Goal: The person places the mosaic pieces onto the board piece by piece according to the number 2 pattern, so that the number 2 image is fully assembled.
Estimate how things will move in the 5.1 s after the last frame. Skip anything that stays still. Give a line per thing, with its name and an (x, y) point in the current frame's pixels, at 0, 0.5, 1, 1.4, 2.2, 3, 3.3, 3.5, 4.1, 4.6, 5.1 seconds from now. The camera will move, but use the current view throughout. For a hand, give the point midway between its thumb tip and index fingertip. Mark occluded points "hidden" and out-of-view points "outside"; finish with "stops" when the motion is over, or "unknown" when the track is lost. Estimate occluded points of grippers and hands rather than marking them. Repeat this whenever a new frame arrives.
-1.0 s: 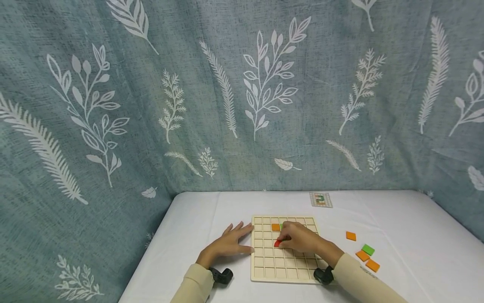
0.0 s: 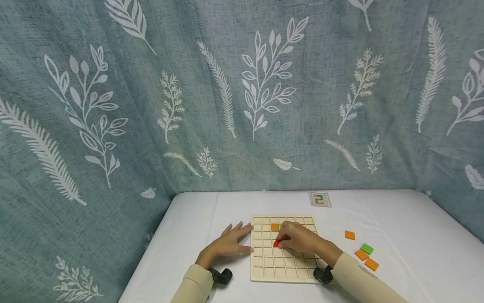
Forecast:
green square tile: (367, 248) (367, 248) (367, 248) (367, 248) (366, 249) (366, 249) (367, 249) (367, 248) (365, 247) (354, 244) (341, 244)
right hand: (281, 241) (284, 235) (314, 241) (347, 245) (366, 246) (366, 248) (367, 248) (367, 247) (363, 245) (353, 243) (340, 242)

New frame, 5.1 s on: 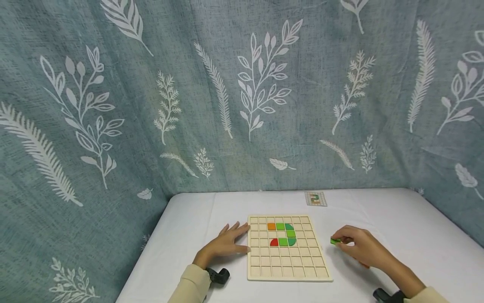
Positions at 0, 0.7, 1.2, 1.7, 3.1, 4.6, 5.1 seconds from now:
green square tile: (336, 242) (312, 241) (291, 241) (281, 246) (274, 250) stops
right hand: (336, 240) (313, 238) (294, 239) (283, 243) (278, 250) (278, 249) (295, 239)

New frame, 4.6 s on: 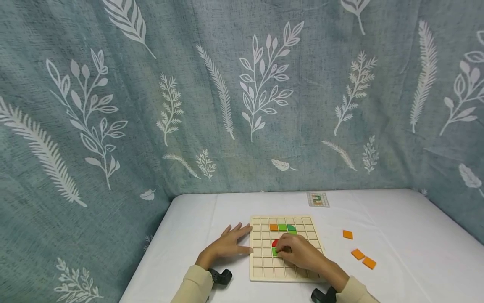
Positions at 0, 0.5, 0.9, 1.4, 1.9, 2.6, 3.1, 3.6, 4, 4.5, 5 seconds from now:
orange square tile: (348, 235) (348, 235) (348, 235) (348, 235) (347, 233) (348, 234) (347, 233) (341, 231) (325, 236) (309, 243) (296, 249)
right hand: (281, 250) (297, 240) (324, 232) (344, 231) (349, 229) (347, 232) (346, 232) (339, 230) (324, 234) (308, 241) (297, 246)

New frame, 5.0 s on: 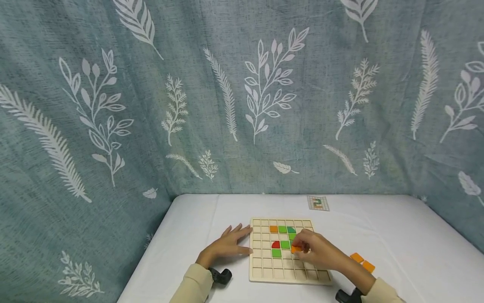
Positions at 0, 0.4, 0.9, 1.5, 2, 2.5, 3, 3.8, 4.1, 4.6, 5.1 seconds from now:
orange square tile: (296, 250) (286, 253) (280, 257) (279, 261) stops
right hand: (297, 248) (289, 250) (282, 256) (280, 258) (280, 260) (278, 261) (279, 260) (279, 260) (285, 254) (322, 247) (348, 244)

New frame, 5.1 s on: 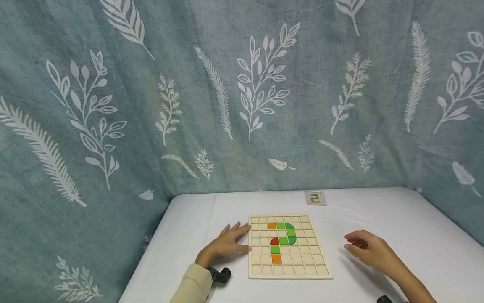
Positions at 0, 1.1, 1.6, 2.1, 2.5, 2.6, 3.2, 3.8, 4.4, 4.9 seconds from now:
orange square tile: hidden (354, 249) (355, 249) (351, 247) (345, 247) (343, 247) (325, 250) (303, 250) (289, 253) (287, 256)
right hand: (345, 238) (353, 248) (355, 247) (350, 245) (343, 247) (341, 247) (325, 248) (304, 247) (288, 251) (288, 255)

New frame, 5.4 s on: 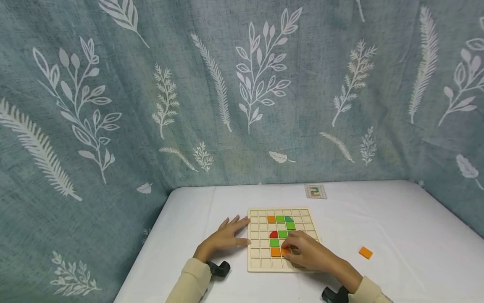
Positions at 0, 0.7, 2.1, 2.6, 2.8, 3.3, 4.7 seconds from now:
orange square tile: (366, 252) (366, 252) (366, 252) (366, 252) hidden hidden (349, 245)
right hand: (287, 251) (287, 250) (290, 246) (312, 243) (323, 242) (356, 243) (348, 243)

